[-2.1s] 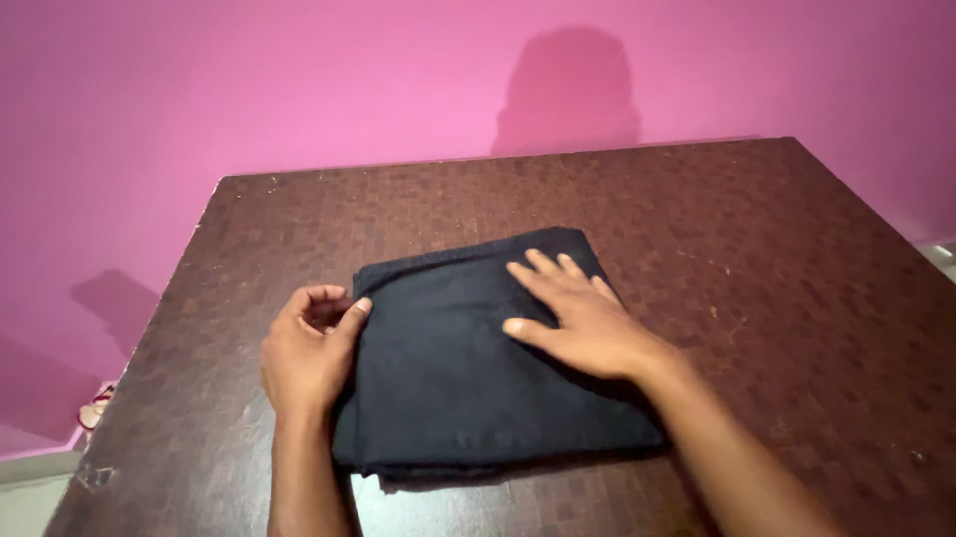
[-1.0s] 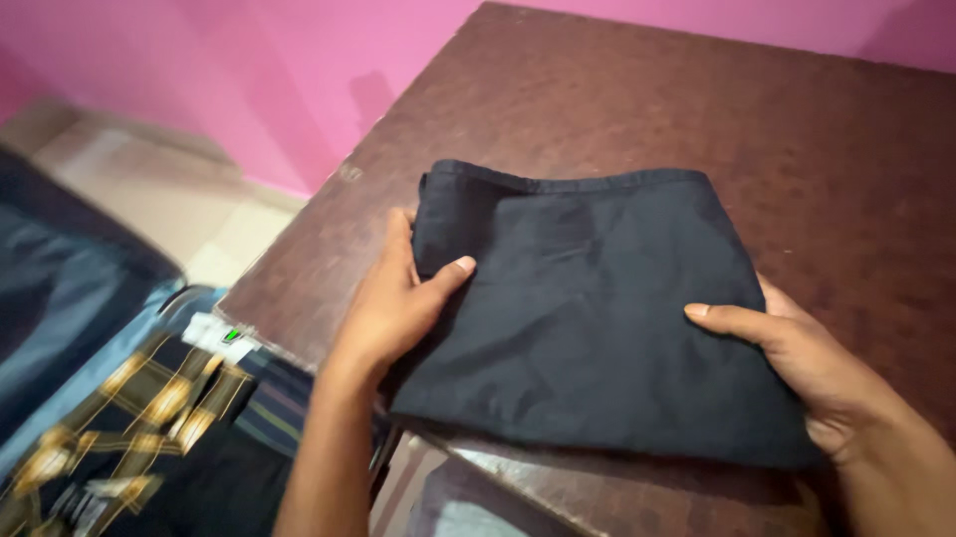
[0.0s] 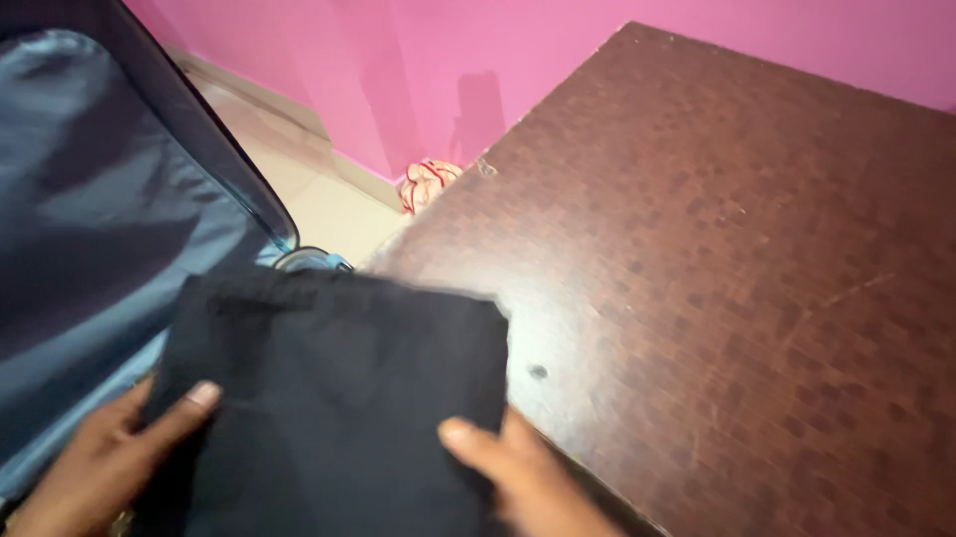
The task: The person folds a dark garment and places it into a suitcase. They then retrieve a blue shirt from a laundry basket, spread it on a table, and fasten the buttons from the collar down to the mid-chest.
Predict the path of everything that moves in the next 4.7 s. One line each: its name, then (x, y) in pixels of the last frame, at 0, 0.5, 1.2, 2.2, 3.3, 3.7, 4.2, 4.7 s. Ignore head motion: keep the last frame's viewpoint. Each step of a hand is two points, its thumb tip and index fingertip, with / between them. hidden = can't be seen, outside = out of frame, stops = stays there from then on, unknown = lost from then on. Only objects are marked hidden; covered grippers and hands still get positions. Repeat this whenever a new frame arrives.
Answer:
folded black garment: (329, 418) (331, 407) (343, 419) (337, 429) (317, 382) (314, 380) (318, 370) (303, 376)
left hand: (215, 390)/(221, 384) (252, 313)/(236, 334) (264, 326)/(234, 295) (357, 338)/(312, 291) (233, 352)/(200, 323) (227, 357)/(191, 323) (228, 345)/(202, 316) (242, 392)/(198, 364)
right hand: (455, 431)/(444, 369) (411, 422)/(410, 419) (446, 461)/(471, 430) (352, 472)/(372, 384) outside/(186, 467) outside/(211, 460) (245, 536)/(234, 440) (305, 492)/(300, 389)

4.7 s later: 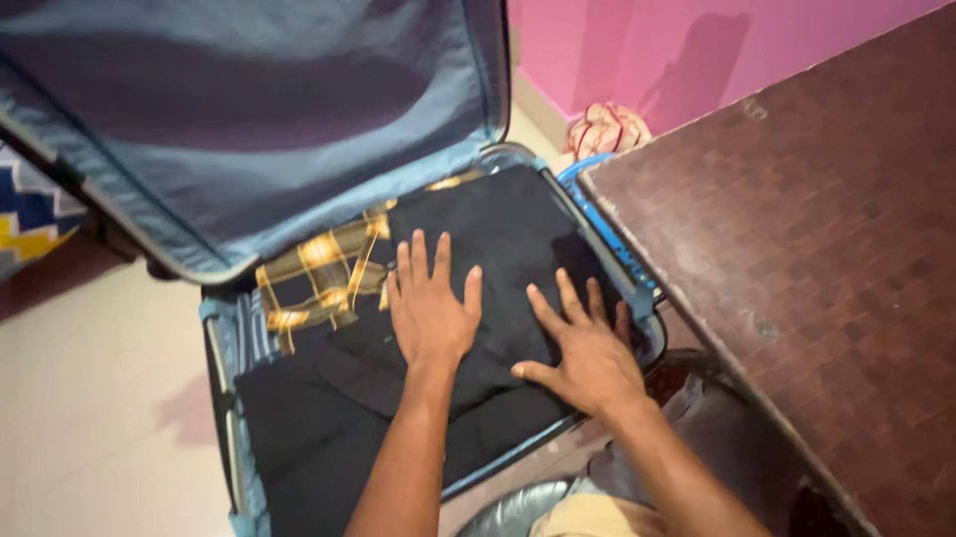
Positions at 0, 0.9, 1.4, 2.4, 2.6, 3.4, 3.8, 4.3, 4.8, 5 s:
left hand: (475, 270)/(441, 233) (744, 177)/(695, 110) outside unknown
right hand: (515, 376)/(527, 284) (722, 325)/(756, 229) outside unknown

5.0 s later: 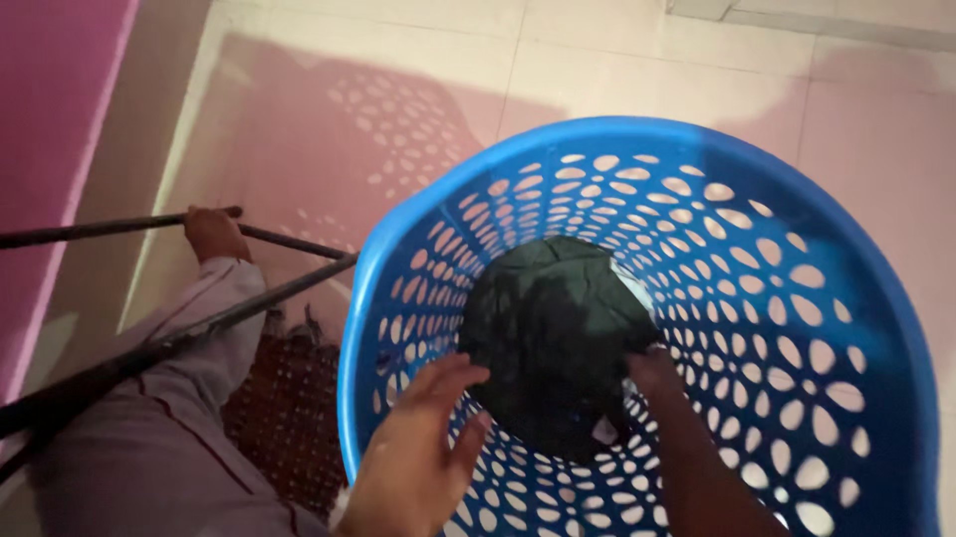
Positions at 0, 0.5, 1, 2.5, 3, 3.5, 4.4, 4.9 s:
blue perforated laundry basket: (630, 343) (630, 343) (630, 343) (630, 343) (630, 343) (630, 343) (609, 328) (717, 387)
pale gray-blue garment: (635, 291) (635, 291) (629, 303) (525, 521) (429, 445) (592, 312) (600, 408) (626, 410)
left hand: (485, 415)/(485, 364) (483, 418)/(479, 376) (476, 400)/(470, 366) outside outside outside (381, 417)/(317, 356) (461, 520)/(451, 468)
right hand: (623, 352)/(634, 357) (624, 374)/(630, 367) (605, 369)/(620, 365) outside outside/(495, 500) (682, 364)/(645, 334) outside/(681, 529) outside

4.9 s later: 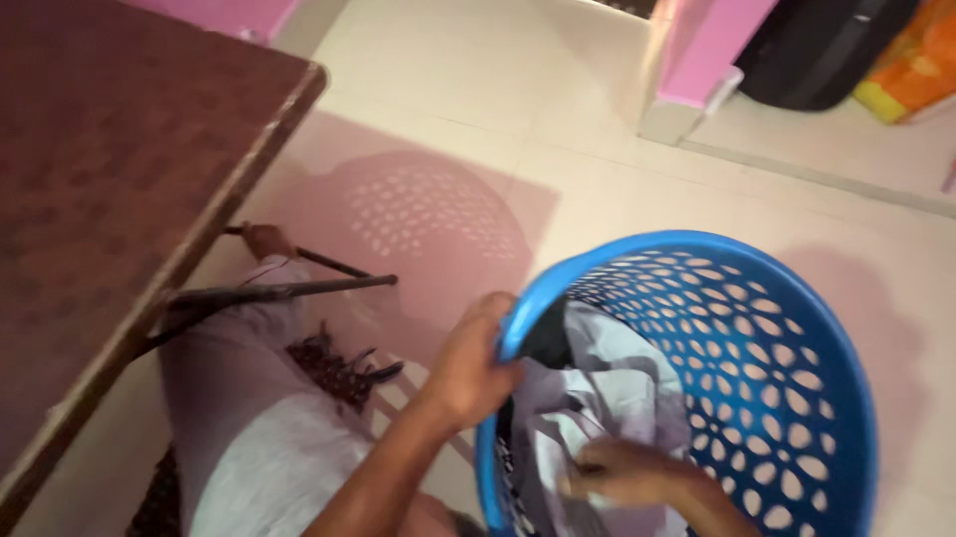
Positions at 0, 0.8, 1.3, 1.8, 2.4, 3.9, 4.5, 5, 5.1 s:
blue perforated laundry basket: (680, 395) (649, 361) (609, 320) (556, 267) (307, 474) outside outside outside outside
pale gray-blue garment: (605, 418) (534, 342) stops
blue button-up shirt: hidden hidden hidden (391, 210) (391, 210) (391, 210) (433, 214) (488, 260) (484, 266)
left hand: (518, 361)/(526, 316) (504, 353)/(512, 301) unknown
right hand: (574, 494)/(584, 480) (516, 282)/(524, 263) (475, 222)/(496, 220) (401, 290)/(415, 236) (419, 231)/(428, 226) (439, 236)/(437, 231) (475, 180)/(461, 180) (455, 265)/(476, 216) (449, 244)/(468, 213)

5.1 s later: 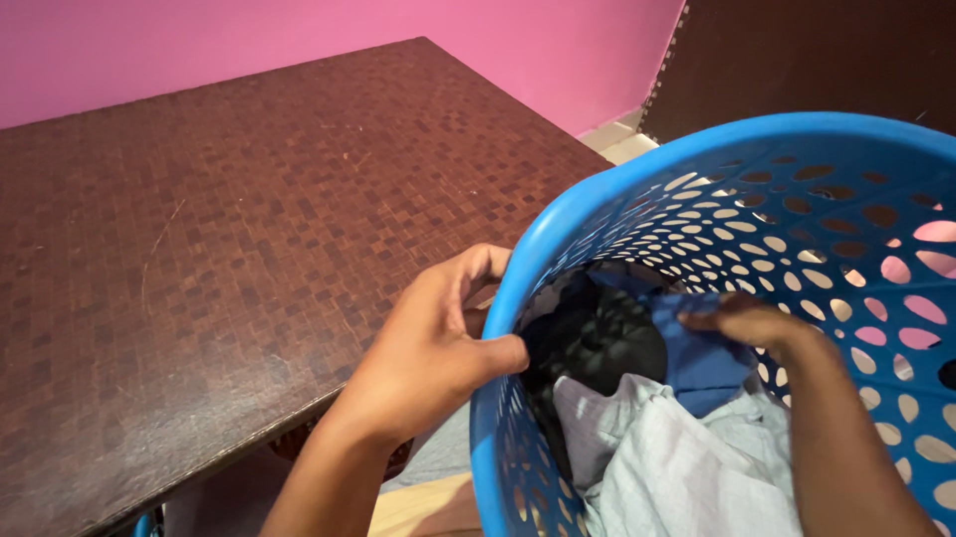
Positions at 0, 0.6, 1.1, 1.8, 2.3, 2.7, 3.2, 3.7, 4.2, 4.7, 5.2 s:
blue perforated laundry basket: (724, 346) (735, 391) (746, 418) (766, 382) stops
blue button-up shirt: (699, 351) (717, 283) (732, 320) (782, 264) (717, 249) (691, 290) (771, 373) (850, 341) outside (925, 189) outside
left hand: (527, 354)/(541, 290) (581, 366)/(571, 326) (617, 368)/(617, 340) (786, 283)/(781, 246) (727, 98)/(746, 92) (730, 165)/(735, 165) (804, 280)/(789, 303) (777, 216)/(787, 249) outside/(916, 257) outside outside
right hand: (683, 319)/(696, 310) (778, 214)/(761, 228) (782, 255)/(764, 273) (859, 199)/(832, 203) (694, 346)/(693, 331) (715, 337)/(707, 317) (826, 410)/(811, 411) outside outside (850, 331)/(867, 330) outside

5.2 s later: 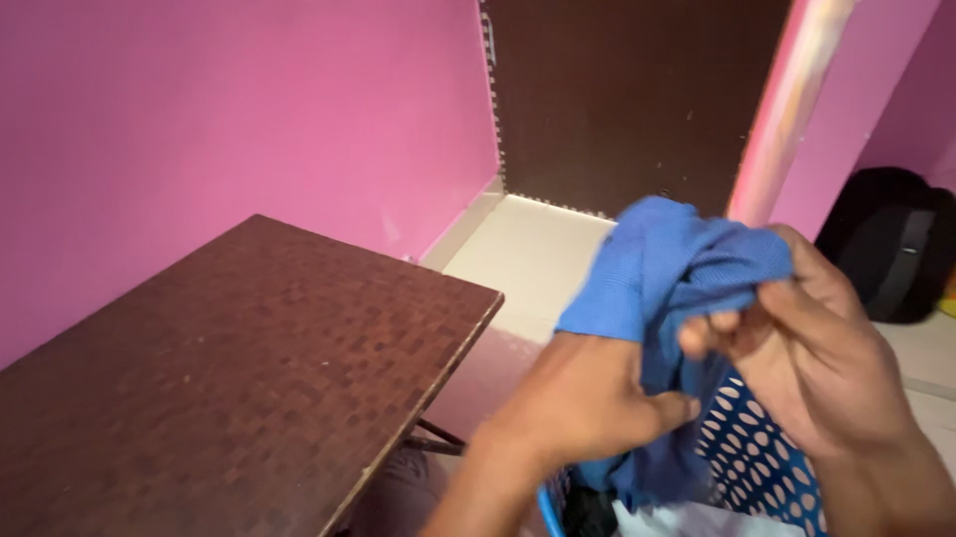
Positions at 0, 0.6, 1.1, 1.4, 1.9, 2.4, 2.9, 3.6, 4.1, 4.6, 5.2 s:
blue button-up shirt: (665, 321) (552, 227) (597, 329) (596, 330) (605, 336) (626, 366) (666, 400) (611, 388) (604, 404) (578, 384) (578, 352)
left hand: (673, 387)/(660, 280) (529, 172)/(502, 113) (599, 296)/(591, 272) (591, 306)/(577, 292) (605, 384)/(581, 311) (585, 380)/(569, 338) (617, 375)/(617, 392) (532, 345)/(554, 350) (486, 362)/(505, 361) (469, 295)/(494, 301) (328, 280)/(337, 254)
right hand: (774, 273)/(737, 273) (607, 347)/(607, 315) (657, 320)/(642, 301) (652, 322)/(636, 309) (684, 331)/(687, 307) (736, 324)/(714, 284) (717, 331)/(672, 309) (682, 338)/(664, 312) (684, 310)/(662, 351) (648, 398)/(647, 363) (826, 203)/(815, 173)

